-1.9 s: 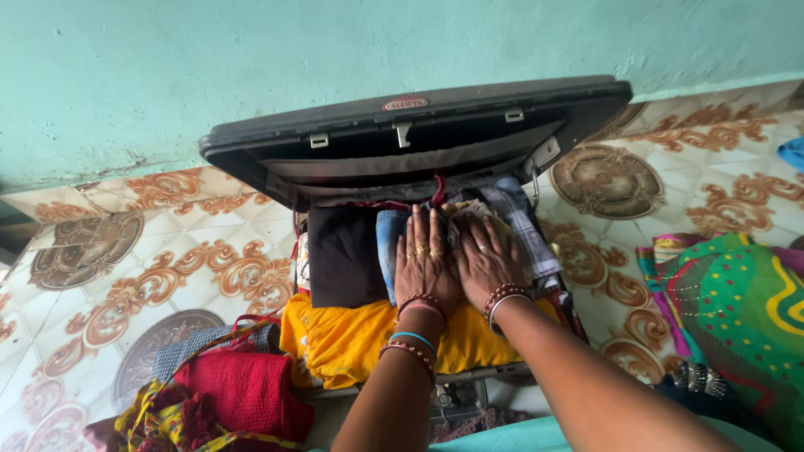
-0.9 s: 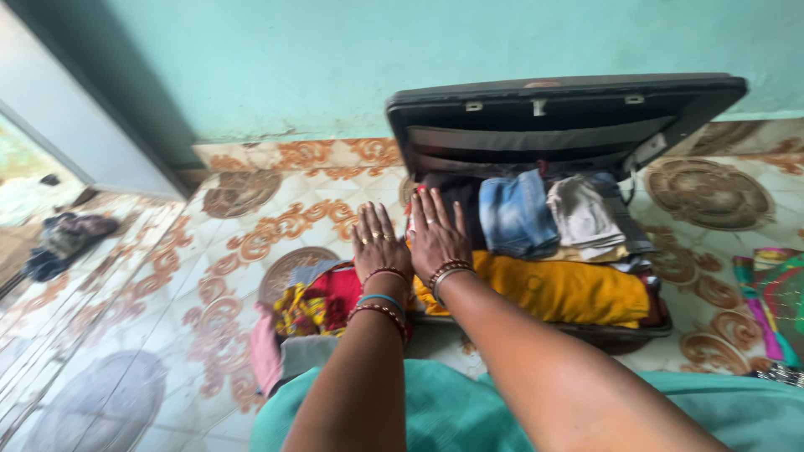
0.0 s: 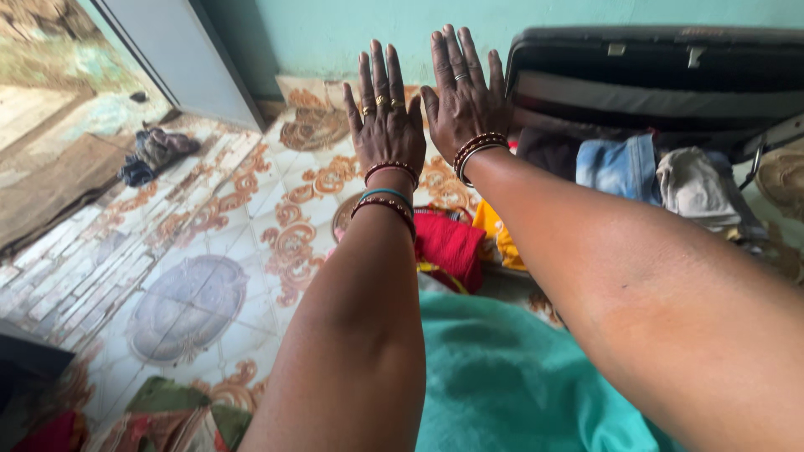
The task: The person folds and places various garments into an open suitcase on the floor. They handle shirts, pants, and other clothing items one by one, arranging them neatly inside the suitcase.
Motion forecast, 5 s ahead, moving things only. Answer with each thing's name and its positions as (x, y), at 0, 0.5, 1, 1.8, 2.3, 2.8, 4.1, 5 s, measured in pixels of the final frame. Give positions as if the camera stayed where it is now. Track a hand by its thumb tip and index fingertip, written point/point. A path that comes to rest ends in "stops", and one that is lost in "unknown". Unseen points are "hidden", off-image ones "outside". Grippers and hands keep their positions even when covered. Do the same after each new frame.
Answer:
red knitted garment: (446, 247) (446, 247) (446, 247) (446, 247) (461, 280) (509, 257) (707, 158) (664, 154)
left hand: (417, 96)/(387, 47) (438, 155)/(413, 117) (443, 171)/(415, 141) (446, 210)/(434, 178) (450, 237)/(457, 217) (500, 201)/(476, 197) (650, 168)/(693, 112) (642, 191)/(633, 150)
right hand: (425, 92)/(440, 33) (441, 155)/(451, 108) (448, 164)/(461, 141) (452, 206)/(451, 179) (459, 247)/(461, 230) (521, 185)/(516, 178) (719, 167)/(724, 143) (626, 172)/(651, 145)

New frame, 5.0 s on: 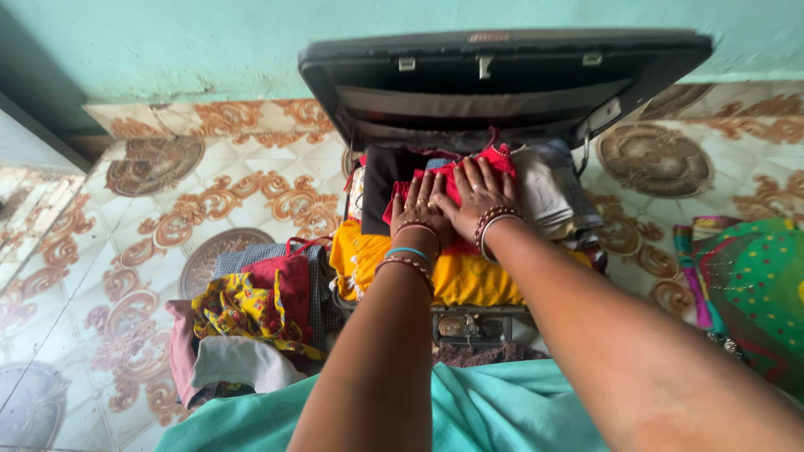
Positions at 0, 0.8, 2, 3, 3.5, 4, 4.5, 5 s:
red knitted garment: (452, 178) (440, 190) (447, 210) stops
light grey cloth: (241, 364) (241, 364) (255, 361) (395, 241) (520, 147) (538, 161) (542, 163) (557, 182)
left hand: (455, 210)/(442, 170) (445, 212)/(425, 178) (221, 344)/(212, 325) (373, 234)/(366, 229) (513, 187)/(523, 174) (521, 209)/(526, 171) (535, 198)/(532, 160) (527, 213)/(516, 172)
right hand: (438, 194)/(458, 162) (428, 205)/(450, 170) (235, 362)/(236, 346) (397, 225)/(406, 210) (545, 172)/(543, 151) (530, 199)/(524, 170) (542, 184)/(542, 172) (514, 193)/(526, 171)

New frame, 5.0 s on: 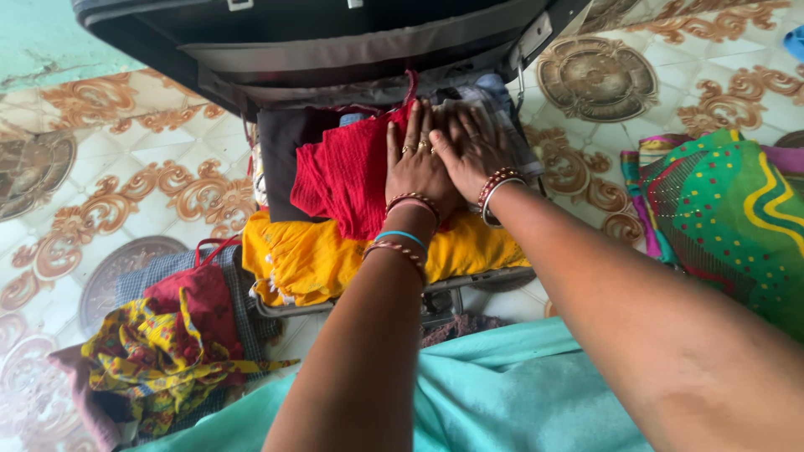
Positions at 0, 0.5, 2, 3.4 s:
light grey cloth: (490, 126) (485, 118) (462, 160) hidden
yellow patterned garment with ties: (153, 358) (153, 358) (153, 358) (370, 131)
left hand: (454, 168)/(437, 119) (424, 156)/(415, 113) (394, 210)/(385, 169) (310, 128)/(334, 123)
right hand: (438, 145)/(452, 117) (432, 134)/(430, 107) (395, 205)/(401, 164) (406, 124)/(412, 99)

